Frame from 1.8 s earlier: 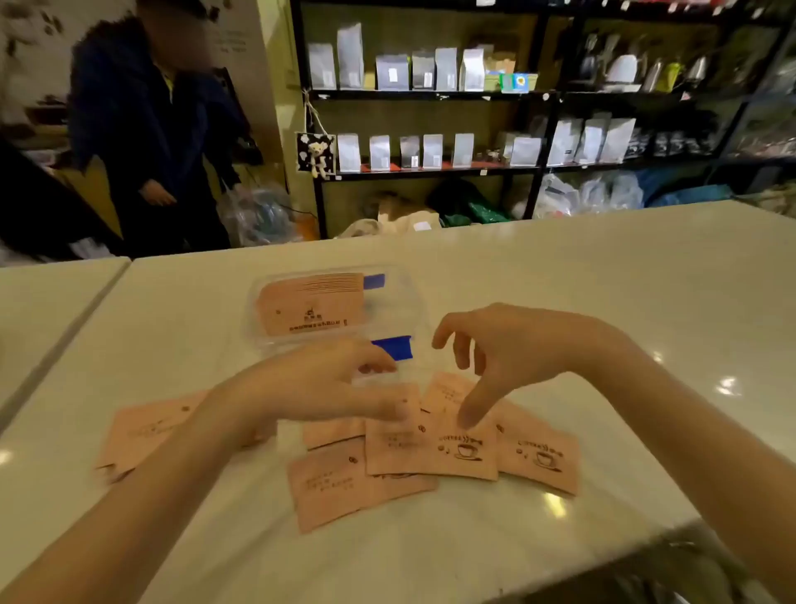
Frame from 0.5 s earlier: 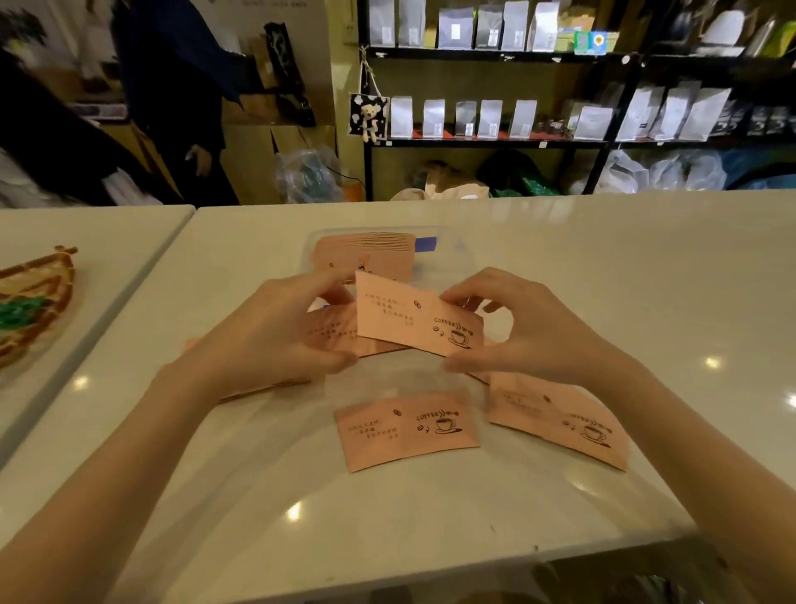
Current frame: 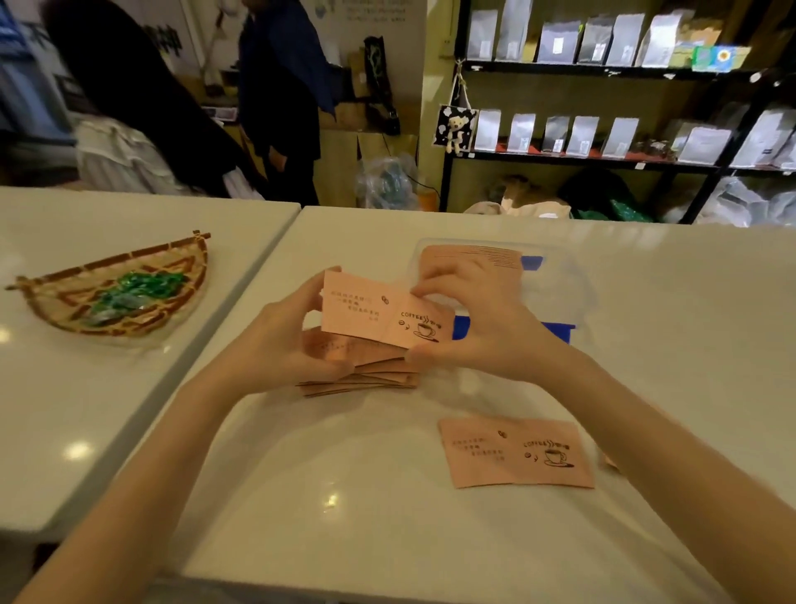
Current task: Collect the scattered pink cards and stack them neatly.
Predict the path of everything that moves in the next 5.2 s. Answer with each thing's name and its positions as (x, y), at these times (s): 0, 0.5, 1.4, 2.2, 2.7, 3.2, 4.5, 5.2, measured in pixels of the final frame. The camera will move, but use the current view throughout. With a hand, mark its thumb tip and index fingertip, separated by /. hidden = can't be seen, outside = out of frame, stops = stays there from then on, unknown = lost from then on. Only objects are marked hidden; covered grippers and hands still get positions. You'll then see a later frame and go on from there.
pink coffee-print card: (387, 313) (366, 346) (368, 347) (368, 347) hidden hidden hidden hidden
pink coffee-print card: (515, 452) (515, 452) (515, 452) (535, 447) (443, 331) (356, 345) (353, 358) hidden
pink coffee-print card: (609, 462) (609, 462) (609, 462) (629, 424) (532, 306) (383, 303) (387, 337) hidden
pink coffee-print card: (641, 415) (641, 415) (641, 415) (641, 415) (641, 415) (641, 415) (641, 415) (658, 427)
left hand: (361, 368)/(359, 265) (347, 377)/(339, 287) (553, 470)/(551, 367) (525, 484)/(535, 399) (435, 370)/(434, 294) (346, 375)/(360, 313) (618, 416)/(636, 322) (631, 440)/(648, 367)
right hand: (403, 350)/(404, 287) (380, 371)/(379, 319) (608, 454)/(598, 373) (638, 468)/(629, 389) (535, 341)/(537, 271) (371, 326)/(377, 274) (616, 393)/(614, 326) (677, 473)/(668, 407)

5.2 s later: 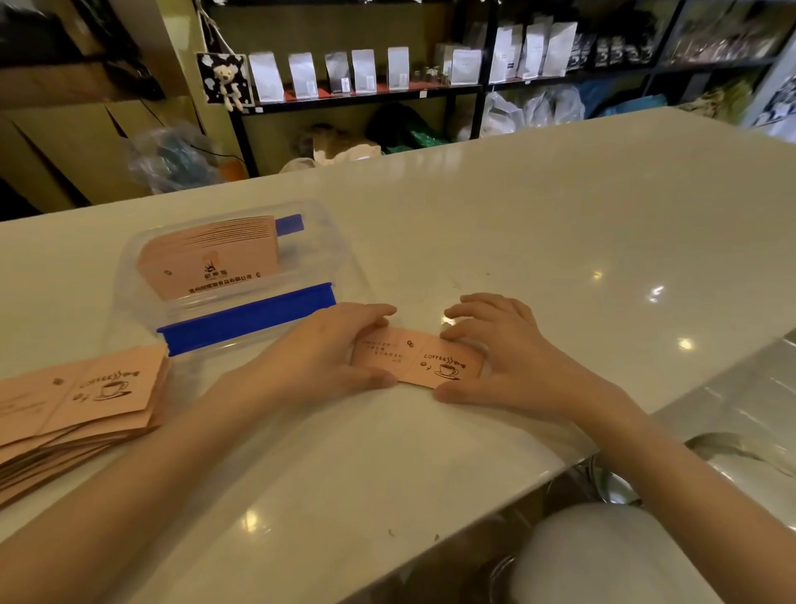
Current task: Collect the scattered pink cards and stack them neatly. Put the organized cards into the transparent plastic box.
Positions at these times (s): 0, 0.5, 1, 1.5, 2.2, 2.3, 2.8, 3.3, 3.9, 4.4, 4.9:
stack of pink cards: (68, 423) (68, 423) (68, 423) (68, 423) (65, 424) (73, 419) (78, 420) (69, 437) (203, 391) stops
pink coffee-print card: (417, 357) (379, 316) (111, 312) outside (21, 422) (34, 419) hidden hidden hidden hidden hidden
left hand: (401, 378)/(404, 301) (373, 346)/(367, 253) (122, 361)/(91, 236) outside outside/(18, 371) outside/(25, 386) (8, 454)/(26, 422) (8, 490)/outside (163, 416)/(153, 353) (167, 433)/(142, 353) (198, 439)/(142, 346)
right hand: (432, 397)/(429, 331) (410, 352)/(396, 289) (187, 345)/(149, 265) (48, 435)/(39, 363) (62, 402)/(75, 367) (66, 404)/(88, 370) (61, 433)/(112, 389) (87, 448)/(107, 384) (221, 399)/(220, 343) (247, 408)/(242, 330) (216, 437)/(236, 325)

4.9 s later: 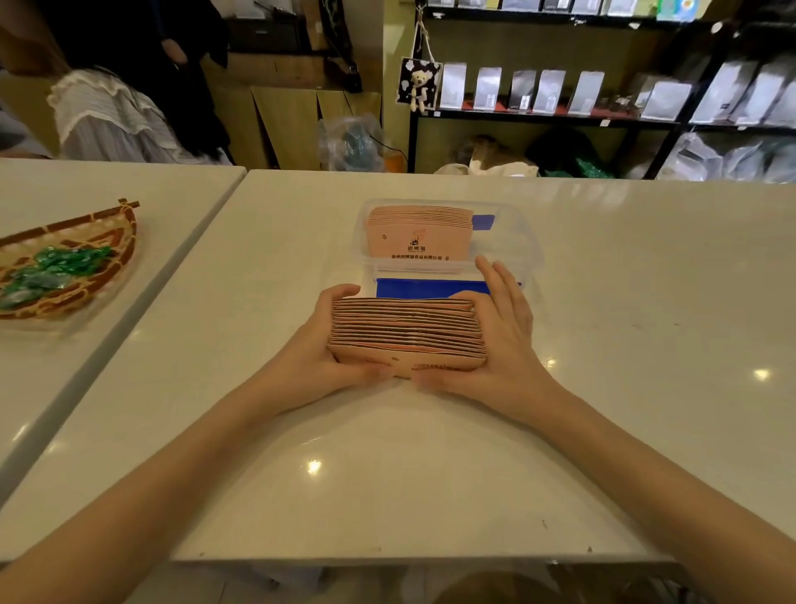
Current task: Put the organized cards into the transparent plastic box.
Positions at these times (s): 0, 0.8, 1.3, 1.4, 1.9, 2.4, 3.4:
stack of pink cards: (407, 336) (415, 336) (414, 337) (420, 318) (428, 220) (418, 255) (419, 256)
left hand: (392, 374)/(371, 288) (395, 361)/(388, 305) (389, 357)/(399, 310) (389, 334)/(398, 288) (397, 228)/(394, 185) (390, 260)/(390, 232) (394, 241)/(392, 222)
right hand: (414, 377)/(440, 295) (434, 360)/(450, 297) (447, 352)/(438, 304) (454, 333)/(447, 286) (456, 222)/(455, 183) (442, 256)/(440, 226) (447, 242)/(443, 215)

